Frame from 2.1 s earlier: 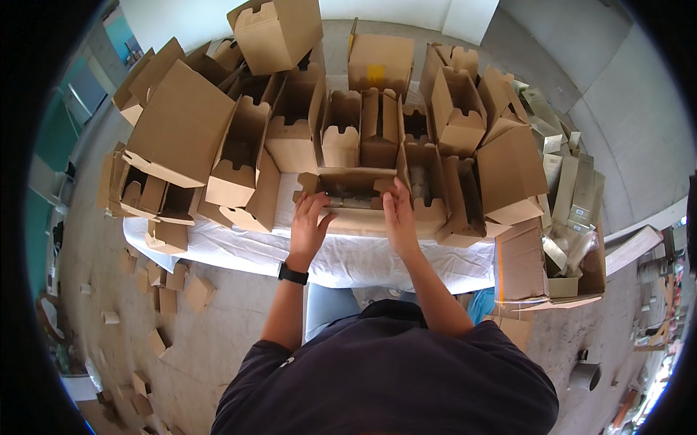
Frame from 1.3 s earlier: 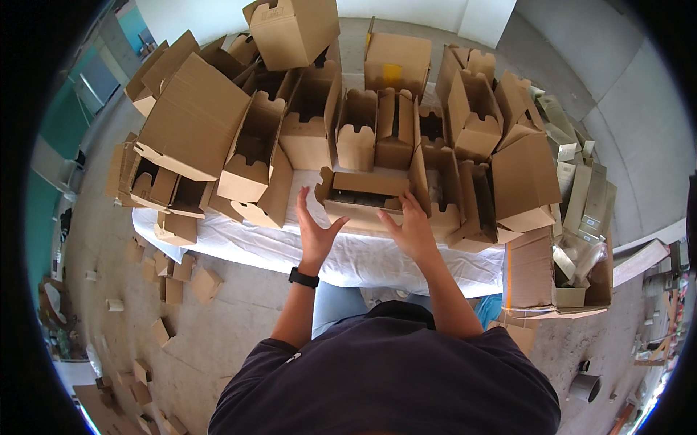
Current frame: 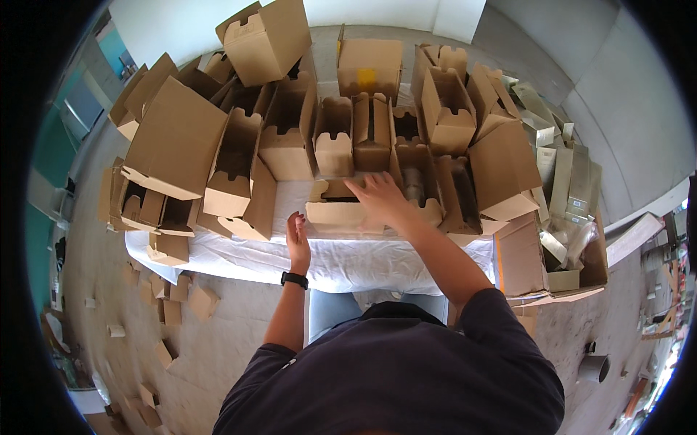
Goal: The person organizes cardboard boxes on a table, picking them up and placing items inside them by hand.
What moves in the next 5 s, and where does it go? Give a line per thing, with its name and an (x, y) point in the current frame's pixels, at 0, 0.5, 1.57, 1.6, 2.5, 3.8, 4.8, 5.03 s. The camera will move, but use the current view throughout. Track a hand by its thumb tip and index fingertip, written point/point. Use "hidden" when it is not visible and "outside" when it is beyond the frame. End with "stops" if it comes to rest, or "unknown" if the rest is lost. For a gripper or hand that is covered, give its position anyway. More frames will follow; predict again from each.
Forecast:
brown cardboard box with tabbed flaps: (346, 207) (342, 203) (342, 197) (341, 198) (481, 155) (480, 166) stops
brown cardboard box with tabbed flaps: (174, 138) (174, 138) (174, 138) (174, 138) (174, 138) (173, 144) (350, 236) (354, 242)
left hand: (297, 219)/(299, 212) (308, 217)/(307, 213) (347, 254)/(329, 223) (356, 259)/(337, 224) (466, 197)/(457, 157) (158, 145)/(116, 157) (325, 262)/(312, 251) (332, 272)/(322, 265)
right hand: (364, 230)/(347, 180) (351, 221)/(351, 169) (341, 219)/(363, 183) (341, 219)/(362, 185) (471, 173)/(497, 154) (494, 243)/(516, 231) (435, 258)/(436, 242) (396, 269)/(397, 246)

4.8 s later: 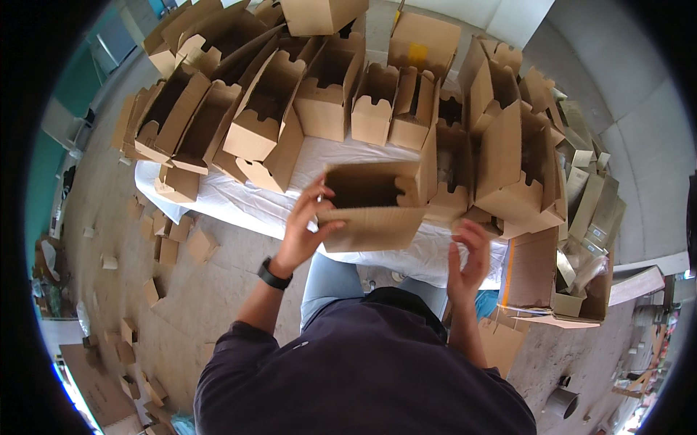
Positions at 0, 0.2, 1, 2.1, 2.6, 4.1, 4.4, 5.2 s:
brown cardboard box with tabbed flaps: (370, 204) (372, 212) (374, 208) (372, 205) (370, 203) (356, 197) (374, 203) (374, 213)
slim gold carton: (604, 212) (604, 212) (604, 212) (604, 212) (604, 212) (595, 200) (564, 203) (366, 196)
left hand: (341, 224)/(330, 210) (344, 237)/(336, 227) (349, 228)/(343, 219) (349, 213)/(351, 186) (344, 218)/(346, 172) (335, 212)/(340, 168) (348, 215)/(354, 173) (329, 209)/(342, 170)
right hand: (453, 246)/(459, 230) (411, 248)/(418, 225) (391, 232)/(392, 223) (412, 234)/(421, 219) (406, 235)/(420, 213) (590, 212)/(603, 203) (531, 235)/(555, 214) (399, 213)/(390, 207)

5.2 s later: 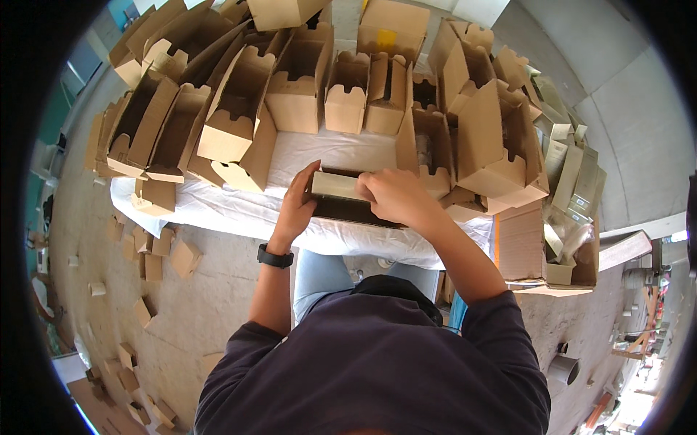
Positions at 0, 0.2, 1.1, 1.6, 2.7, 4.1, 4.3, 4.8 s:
slim gold carton: (346, 187) (346, 186) (347, 197) (351, 199) (364, 193) stops
left hand: (309, 205)/(319, 163) (308, 204)/(317, 162) (308, 200)/(321, 160) (308, 201)/(320, 162) (311, 208)/(306, 187) stops
right hand: (382, 200)/(372, 195) (381, 199)/(376, 200) (362, 202)/(361, 203) (363, 202)/(359, 195) (418, 211)/(416, 193) (392, 202)/(393, 196) (393, 200)/(397, 188) (394, 200)/(404, 176)

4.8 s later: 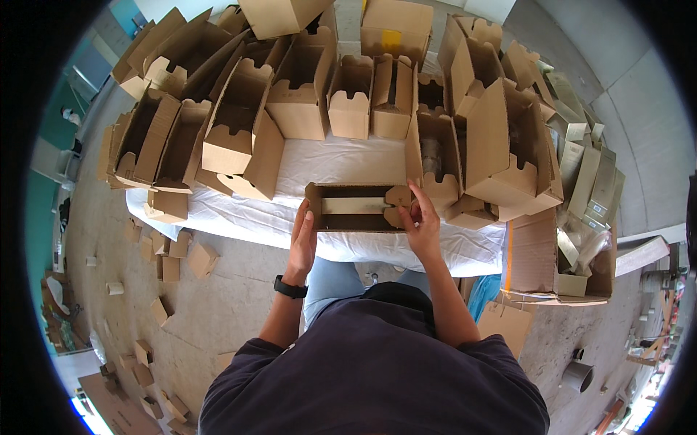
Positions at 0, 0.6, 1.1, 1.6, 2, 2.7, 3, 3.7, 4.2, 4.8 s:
left hand: (306, 213)/(309, 197) (305, 213)/(310, 196) (296, 216)/(312, 192) (304, 219)/(323, 199) (306, 219)/(323, 199) (306, 221)/(322, 202) (325, 226)/(317, 198) (335, 233)/(315, 202) (331, 221)/(318, 196) (318, 223)/(310, 201)
right hand: (401, 209)/(410, 183) (400, 214)/(402, 195) (415, 238)/(404, 195) (393, 247)/(403, 195) (391, 234)/(406, 196) (393, 227)/(405, 197) (391, 224)/(407, 197) (390, 238)/(412, 192) (389, 228)/(393, 200) (375, 216)/(351, 175)

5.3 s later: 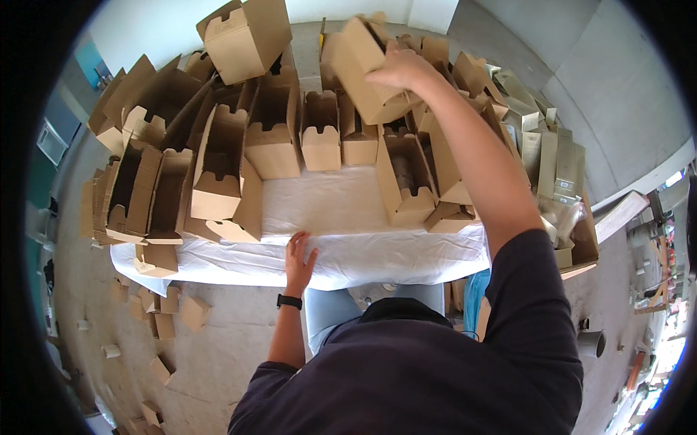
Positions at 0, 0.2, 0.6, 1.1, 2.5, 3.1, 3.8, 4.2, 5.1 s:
brown cardboard box with tabbed flaps: (372, 71) (407, 85) (399, 93) stops
brown cardboard box with tabbed flaps: (220, 163) (220, 163) (220, 163) (220, 163) (258, 133) (337, 219) (335, 227) stops
left hand: (316, 251)/(309, 235) (320, 250)/(313, 233) (318, 252)/(312, 235) (318, 252)/(312, 234) (296, 242)/(287, 226) (288, 242)/(285, 231) (309, 232)/(293, 212) (309, 232)/(293, 213) (298, 238)/(295, 217)
right hand: (367, 83)/(394, 51) (385, 78)/(399, 66) (394, 78)/(409, 65) (363, 55)/(383, 33) (312, 138)/(309, 127) (375, 188)/(363, 183) (357, 187)/(355, 176) (354, 228)/(353, 224) (377, 214)/(374, 209)

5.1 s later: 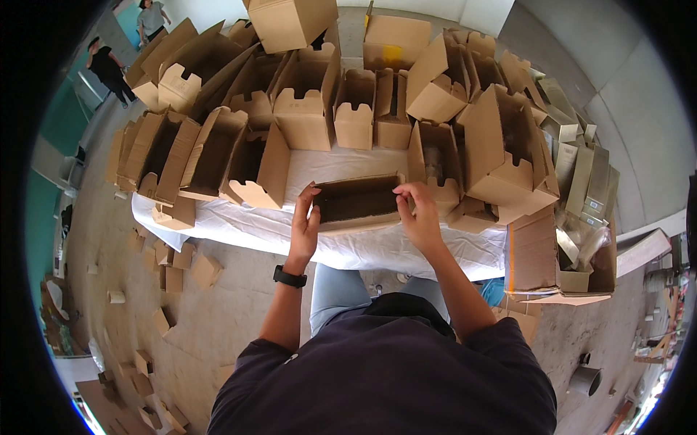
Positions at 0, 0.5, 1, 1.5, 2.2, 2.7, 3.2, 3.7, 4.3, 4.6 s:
brown cardboard box with tabbed flaps: (357, 203) (356, 205) (362, 195) (368, 191) (348, 190) (345, 191) (353, 194) (354, 191) (358, 191) (365, 189)
white plastic-wrapped bottle: (594, 246) (594, 246) (594, 246) (594, 246) (591, 238) (593, 246) (603, 253) (607, 257) (618, 245) (624, 215)
left hand: (315, 210)/(316, 189) (311, 219)/(315, 187) (318, 210)/(322, 174) (319, 203)/(319, 165) (310, 202)/(313, 165) (308, 203)/(311, 167) (312, 211)/(315, 171) (314, 210)/(317, 170) (320, 207)/(322, 170) (322, 208)/(326, 172)
right hand: (398, 198)/(396, 192) (407, 225)/(397, 205) (401, 221)/(400, 213) (430, 238)/(430, 217) (581, 238)/(591, 245) (595, 245)/(593, 246) (620, 245)/(611, 239) (619, 249)/(611, 246) (631, 236)/(623, 233) (636, 203)/(623, 194)

